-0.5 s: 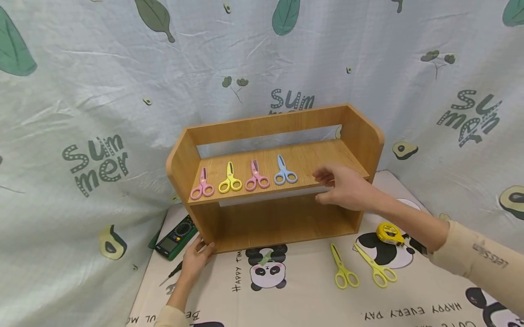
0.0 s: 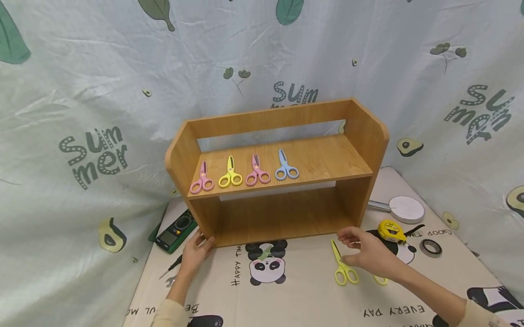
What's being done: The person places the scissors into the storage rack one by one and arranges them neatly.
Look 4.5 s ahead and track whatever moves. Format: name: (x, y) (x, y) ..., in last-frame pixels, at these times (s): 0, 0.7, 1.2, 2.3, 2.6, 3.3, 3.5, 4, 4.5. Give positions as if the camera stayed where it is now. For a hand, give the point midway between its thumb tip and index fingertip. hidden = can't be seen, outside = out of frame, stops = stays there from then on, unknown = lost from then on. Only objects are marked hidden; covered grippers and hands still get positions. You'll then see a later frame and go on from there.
yellow scissors: (342, 266) (343, 265) (342, 266) (338, 259) (334, 248) (323, 181) (320, 171) (310, 164) (311, 161)
right hand: (334, 248) (344, 273) (344, 273) (339, 268) (337, 257) (325, 190) (320, 178) (311, 168) (312, 166)

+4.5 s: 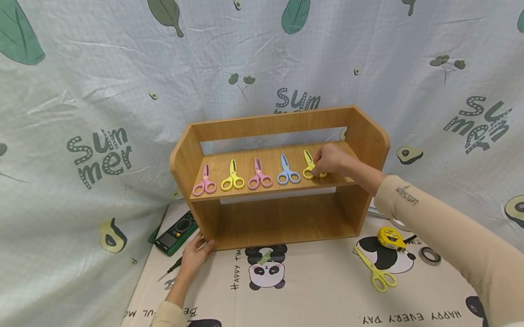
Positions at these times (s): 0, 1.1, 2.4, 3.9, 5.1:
yellow scissors: (377, 272) (377, 272) (378, 271) (378, 271) (377, 242)
right hand: (314, 171) (323, 167) (378, 268) (380, 277) (380, 248)

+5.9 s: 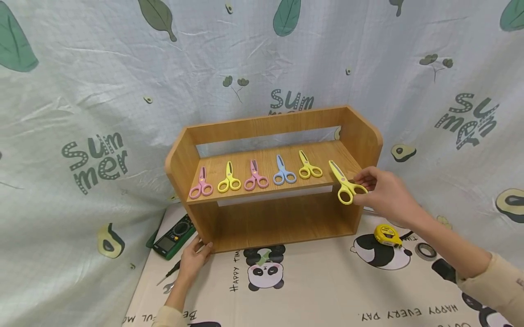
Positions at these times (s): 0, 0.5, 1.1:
yellow scissors: (346, 184) (334, 165) (332, 162)
right hand: (350, 191) (334, 169) (336, 166)

